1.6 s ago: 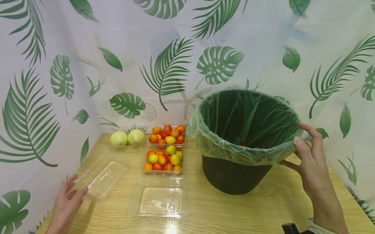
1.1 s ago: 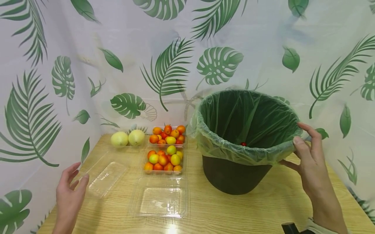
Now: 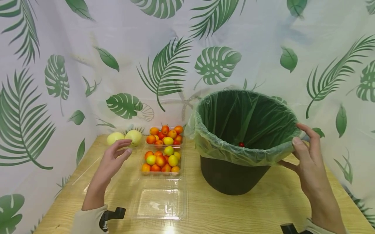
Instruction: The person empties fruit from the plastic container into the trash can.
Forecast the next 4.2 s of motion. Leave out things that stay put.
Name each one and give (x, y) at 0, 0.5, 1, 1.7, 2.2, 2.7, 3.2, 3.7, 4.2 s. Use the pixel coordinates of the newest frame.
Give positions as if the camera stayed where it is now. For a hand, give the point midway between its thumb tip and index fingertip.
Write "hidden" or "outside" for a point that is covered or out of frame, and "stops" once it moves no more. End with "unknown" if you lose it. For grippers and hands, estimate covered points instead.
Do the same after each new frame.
deep clear plastic fruit container: (162, 162) (162, 162) (162, 162) (162, 162) (162, 161) (161, 161) (160, 165) (158, 160) (152, 145)
large empty clear plastic container: (158, 200) (158, 200) (158, 200) (152, 206) stops
left hand: (142, 142) (150, 142) (151, 150) (153, 157) (154, 157) (151, 150) (153, 152) (150, 147) (143, 138)

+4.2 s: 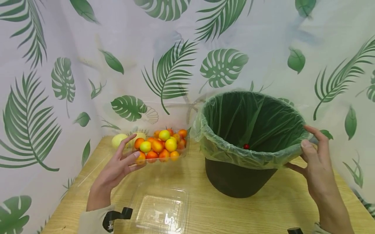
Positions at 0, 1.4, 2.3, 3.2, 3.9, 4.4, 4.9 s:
deep clear plastic fruit container: (157, 149) (159, 117) (181, 98) (212, 98) (219, 105) (223, 104) (225, 103)
left hand: (148, 141) (144, 113) (164, 94) (197, 94) (212, 101) (217, 105) (218, 106)

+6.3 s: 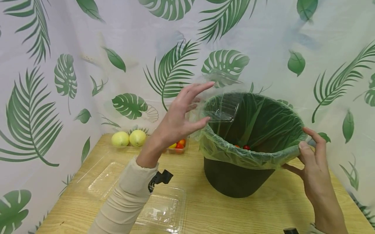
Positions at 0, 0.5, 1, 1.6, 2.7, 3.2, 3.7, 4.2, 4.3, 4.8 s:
deep clear plastic fruit container: (220, 100) (199, 98) (172, 108) (157, 122) (161, 151) (167, 157) (170, 165) (173, 170) stops
left hand: (215, 104) (187, 102) (158, 113) (142, 124) (155, 144) (162, 149) (162, 156) (159, 155) (156, 151) (156, 139)
right hand: (299, 134) (299, 134) (300, 135) (300, 135) (299, 135) (297, 129) (296, 125) stops

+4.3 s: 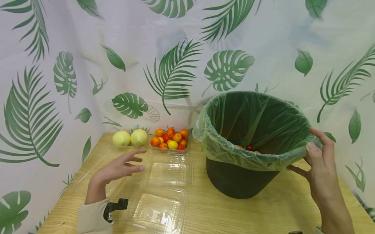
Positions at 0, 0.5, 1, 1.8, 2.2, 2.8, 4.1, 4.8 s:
shallow clear plastic fruit tray: (170, 142) (170, 142) (170, 142) (174, 148) (174, 147) (172, 145) (161, 132) (156, 128)
left hand: (155, 154) (156, 141) (160, 142) (164, 148) (167, 146) (166, 138) (151, 128) (143, 124)

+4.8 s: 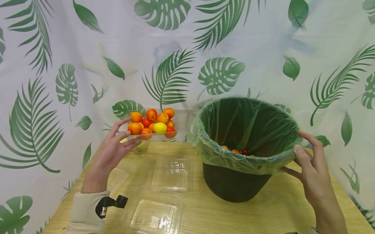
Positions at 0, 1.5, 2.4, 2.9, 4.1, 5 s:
shallow clear plastic fruit tray: (152, 128) (194, 105) (216, 108) (220, 110) (224, 106) (224, 106)
left hand: (142, 125) (173, 98) (201, 100) (207, 103) (216, 113) (216, 114)

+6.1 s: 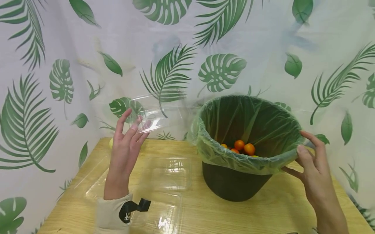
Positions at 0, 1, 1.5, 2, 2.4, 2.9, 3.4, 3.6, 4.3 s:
shallow clear plastic fruit tray: (151, 114) (163, 134) (173, 150) (177, 152) stops
left hand: (145, 117) (158, 135) (163, 139) (165, 140) (158, 137) (144, 131) (130, 125) (124, 126) (119, 137)

